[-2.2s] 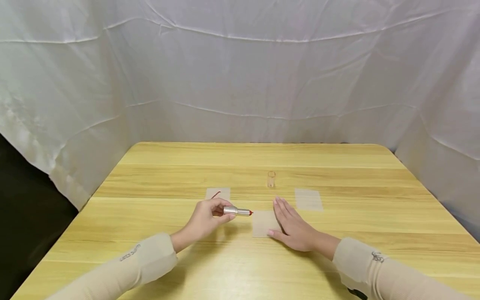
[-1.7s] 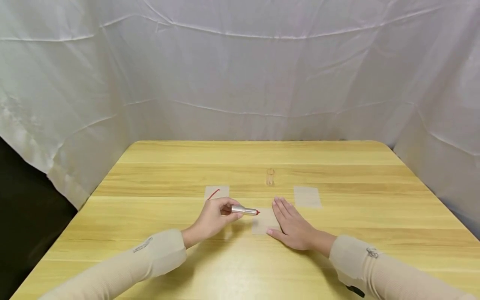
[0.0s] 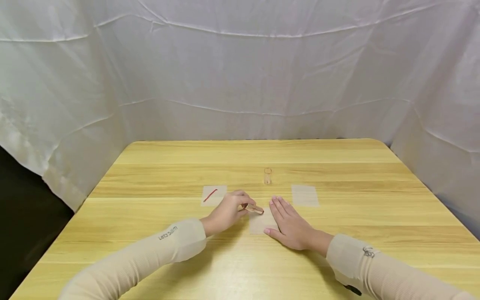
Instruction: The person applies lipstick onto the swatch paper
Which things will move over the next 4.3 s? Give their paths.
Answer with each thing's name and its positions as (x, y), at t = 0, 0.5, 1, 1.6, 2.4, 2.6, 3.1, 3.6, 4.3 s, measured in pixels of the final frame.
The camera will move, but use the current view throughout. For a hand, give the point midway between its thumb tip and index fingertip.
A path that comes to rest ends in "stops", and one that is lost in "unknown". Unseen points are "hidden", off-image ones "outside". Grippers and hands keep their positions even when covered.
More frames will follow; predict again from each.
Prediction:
red lipstick in metallic tube: (252, 208) (253, 210) (252, 213) (251, 217) (249, 222) (248, 223) (248, 225) (247, 225) (245, 216)
left hand: (254, 208) (254, 211) (253, 215) (252, 220) (250, 226) (249, 226) (248, 229) (248, 228) (247, 219)

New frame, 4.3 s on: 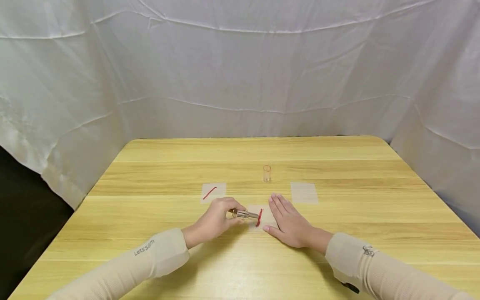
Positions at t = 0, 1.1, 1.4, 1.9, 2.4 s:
red lipstick in metallic tube: (245, 214) (250, 197) (253, 193) (256, 190) (260, 183)
left hand: (247, 217) (250, 199) (253, 196) (257, 191) (260, 185)

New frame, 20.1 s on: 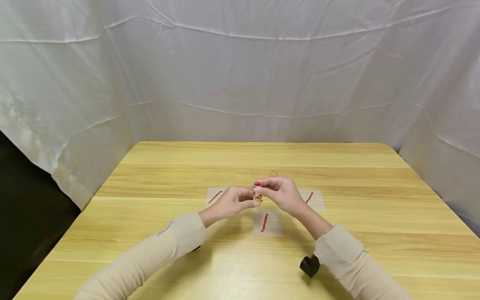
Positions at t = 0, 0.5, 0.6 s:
right hand: (256, 188) (259, 181) (264, 176)

